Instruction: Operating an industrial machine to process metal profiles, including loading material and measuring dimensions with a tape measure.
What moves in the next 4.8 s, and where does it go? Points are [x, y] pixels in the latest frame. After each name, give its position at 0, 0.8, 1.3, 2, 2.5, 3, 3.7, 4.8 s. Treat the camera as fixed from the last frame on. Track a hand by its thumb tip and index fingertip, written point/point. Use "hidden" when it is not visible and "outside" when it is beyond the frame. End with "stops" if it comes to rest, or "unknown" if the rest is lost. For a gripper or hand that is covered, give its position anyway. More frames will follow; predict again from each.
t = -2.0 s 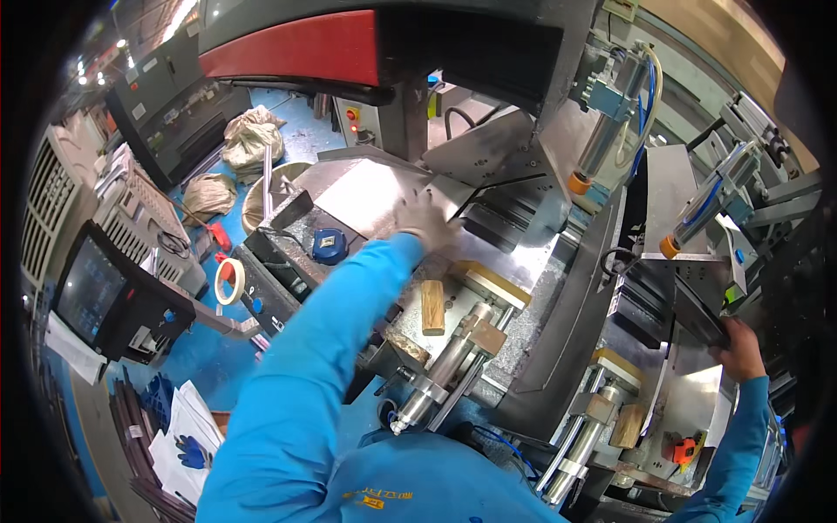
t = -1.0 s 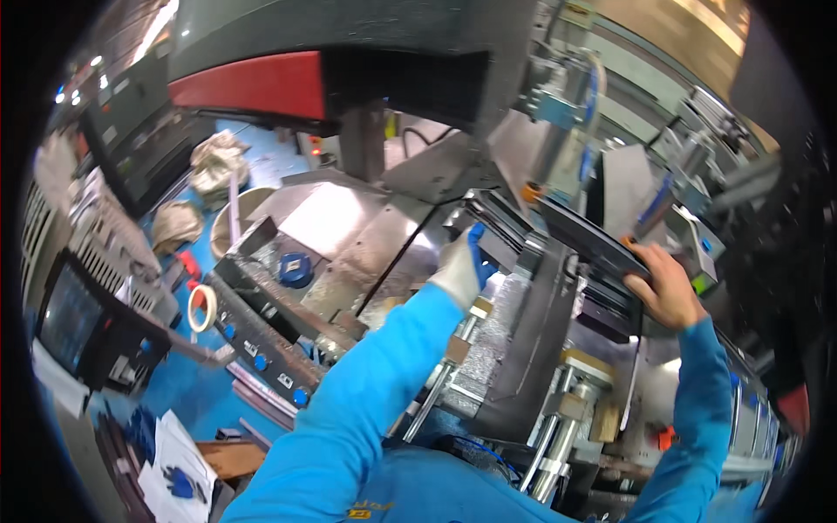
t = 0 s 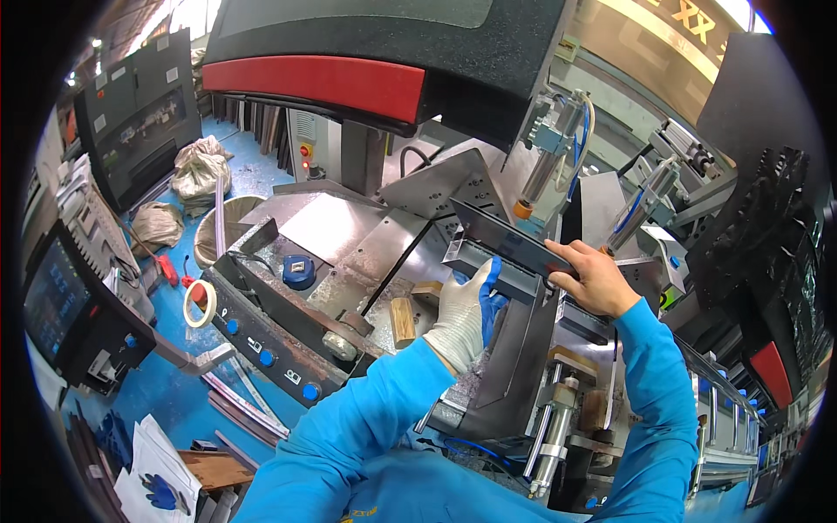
long dark metal profile: [530, 248] [539, 255] [541, 254] [547, 260] [550, 273] [559, 273] [580, 299] [577, 302]
short dark metal support block: [497, 271] [508, 275] [511, 275] [513, 278] [515, 296] [468, 261] [445, 250] [446, 253]
left hand: [490, 261]/[485, 262] [507, 268]/[502, 265] [511, 269]/[505, 269] [512, 272]/[507, 271] [516, 288]/[513, 288] [466, 256]/[462, 255] [445, 264]/[438, 246] [449, 272]/[437, 256]
right hand: [555, 276]/[548, 243] [565, 284]/[562, 252] [567, 283]/[564, 250] [557, 237]/[549, 240] [517, 228]/[516, 255] [621, 321]/[622, 305] [622, 322]/[624, 322] [620, 329]/[622, 326]

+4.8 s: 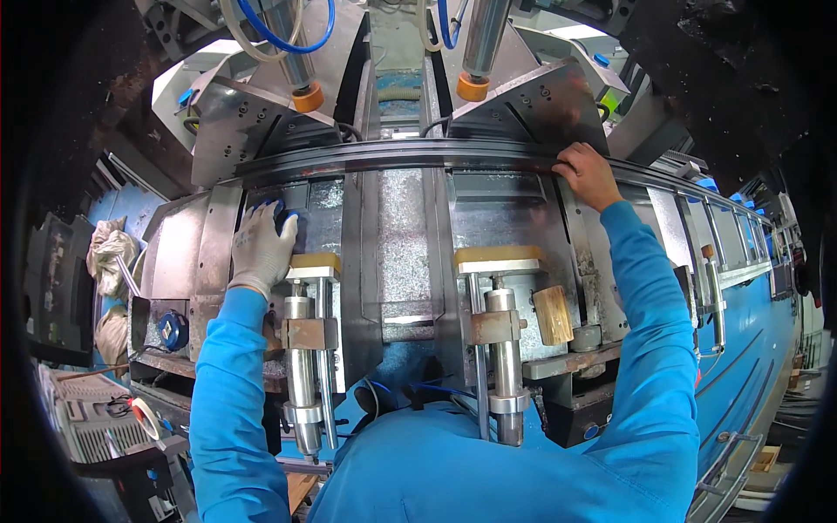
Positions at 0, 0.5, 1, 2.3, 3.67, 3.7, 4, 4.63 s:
long dark metal profile: [484, 154] [455, 154] [462, 155] [475, 157] [491, 158] [493, 159] [496, 161] [487, 157]
left hand: [291, 220]/[274, 208] [291, 218]/[276, 212] [294, 216]/[280, 216] [289, 215]/[278, 224] [400, 176]/[388, 147] [402, 178]/[388, 151] [410, 180]/[393, 152] [403, 176]/[391, 145]
right hand: [559, 168]/[560, 162] [482, 163]/[477, 143] [495, 169]/[477, 141] [535, 168]/[514, 149] [523, 205]/[528, 197] [524, 204]/[528, 197] [521, 203]/[525, 197] [530, 207]/[526, 197]

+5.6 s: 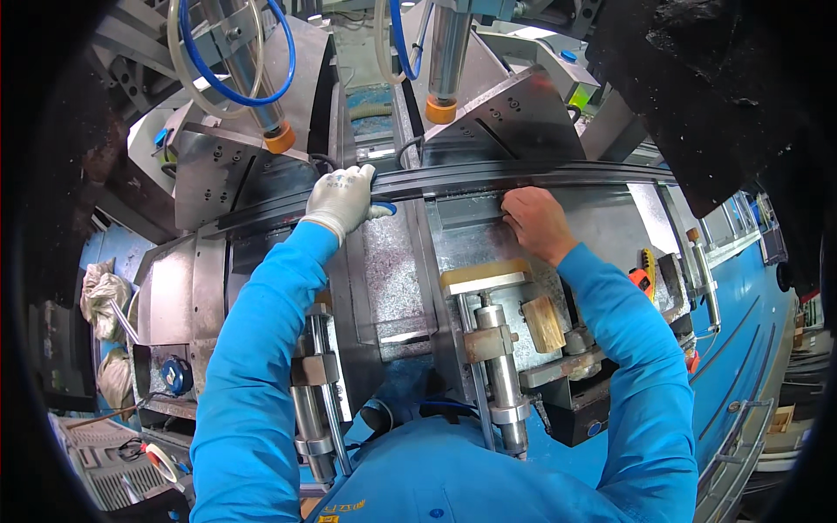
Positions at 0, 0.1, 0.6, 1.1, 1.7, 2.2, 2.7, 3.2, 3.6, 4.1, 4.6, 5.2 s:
long dark metal profile: [464, 178] [466, 177] [474, 176] [421, 173] [370, 161] [375, 145] [377, 140] [381, 133] [377, 136] [369, 132] [361, 142] [353, 156]
short dark metal support block: [255, 243] [255, 243] [255, 243] [255, 243] [240, 259] [242, 266] [241, 263] hidden hidden hidden hidden [253, 243]
left hand: [379, 210]/[361, 183] [379, 210]/[360, 182] [382, 213]/[364, 185] [403, 235]/[385, 191] [314, 250]/[279, 239] [316, 248]/[284, 240] [317, 244]/[286, 240] [318, 243]/[294, 239] [310, 248]/[288, 248] [318, 246]/[296, 247] [309, 248]/[280, 250] [309, 252]/[272, 244]
right hand: [508, 218]/[506, 207] [510, 217]/[508, 205] [555, 182]/[555, 164] [435, 201]/[424, 170] [377, 185]/[374, 156] [382, 179]/[384, 148] [378, 176]/[382, 141] [379, 172]/[387, 139] [378, 172]/[382, 130] [369, 173]/[376, 130] [361, 180]/[372, 140] [362, 188]/[377, 154]

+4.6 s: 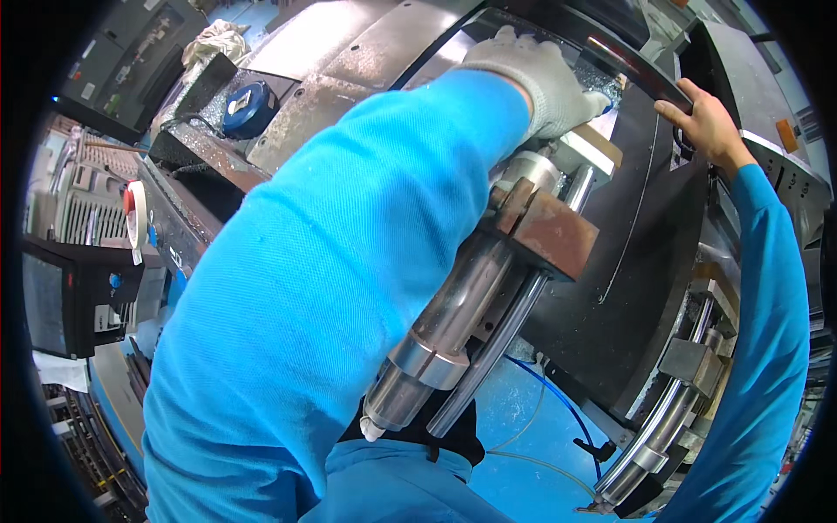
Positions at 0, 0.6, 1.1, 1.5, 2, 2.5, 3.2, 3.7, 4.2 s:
long dark metal profile: [647, 76] [634, 78] [646, 102] [707, 158] [722, 191] [740, 209] [734, 199] [738, 201] [652, 73]
left hand: [598, 103]/[538, 75] [589, 107]/[532, 62] [651, 119]/[622, 81] [702, 89]/[689, 77] [689, 87]/[676, 71] [679, 60]/[689, 44] [676, 55]/[690, 38] [695, 77]/[710, 57] [694, 77]/[710, 58]
right hand: [658, 104]/[677, 85] [654, 111]/[676, 100] [653, 123]/[676, 113] [656, 135]/[665, 127] [764, 380]/[790, 356] [643, 517]/[667, 509] [638, 518]/[667, 509] [636, 522]/[665, 512] [651, 522]/[682, 513]

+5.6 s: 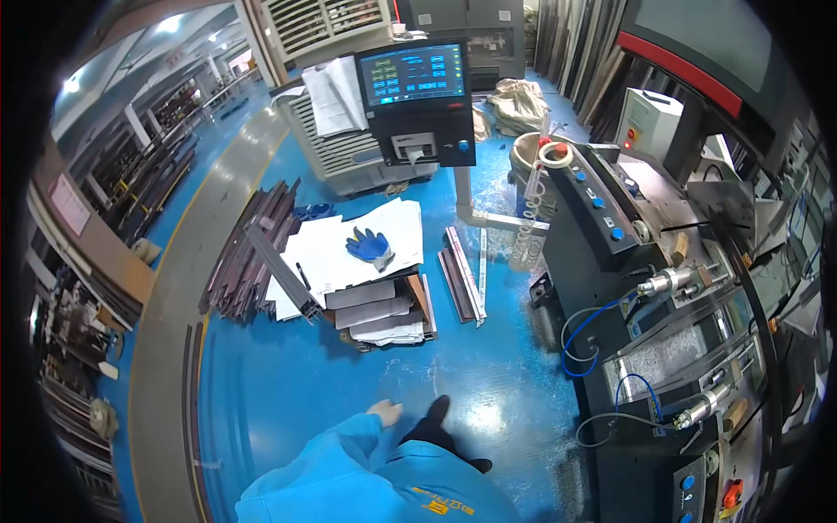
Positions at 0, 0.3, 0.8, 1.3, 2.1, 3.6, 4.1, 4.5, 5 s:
left hand: [399, 407]/[390, 411] [375, 405]/[372, 413] [378, 394]/[379, 402] [384, 393]/[384, 400] [404, 355]/[407, 359] [361, 392]/[360, 387] [362, 403]/[362, 396] stops
right hand: outside outside outside outside [511, 297]/[518, 279] [644, 273]/[666, 250] stops

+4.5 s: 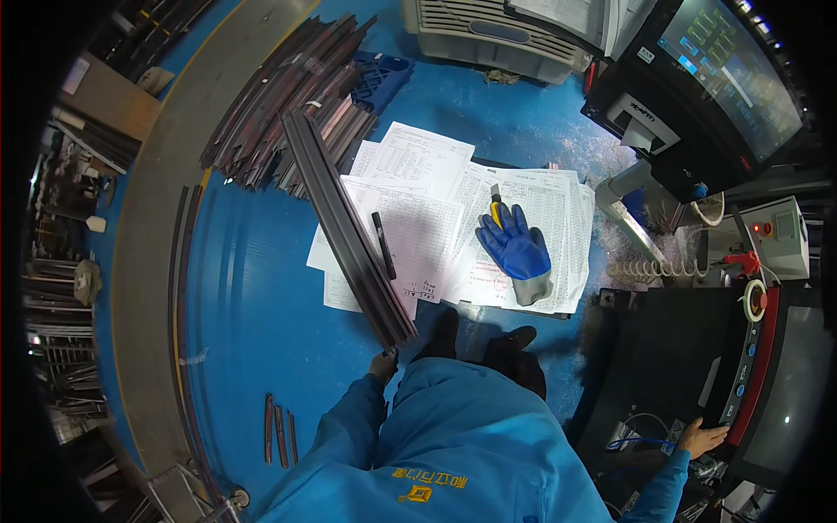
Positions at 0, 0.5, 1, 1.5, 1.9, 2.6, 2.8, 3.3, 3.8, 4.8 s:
left hand: [394, 360]/[395, 355] [396, 361]/[395, 355] [399, 355]/[399, 348] [412, 346]/[412, 348] [562, 399]/[562, 393] [516, 372]/[527, 363] [498, 355]/[512, 343] [445, 331]/[462, 316] [420, 359]/[409, 368] [546, 391]/[539, 387]

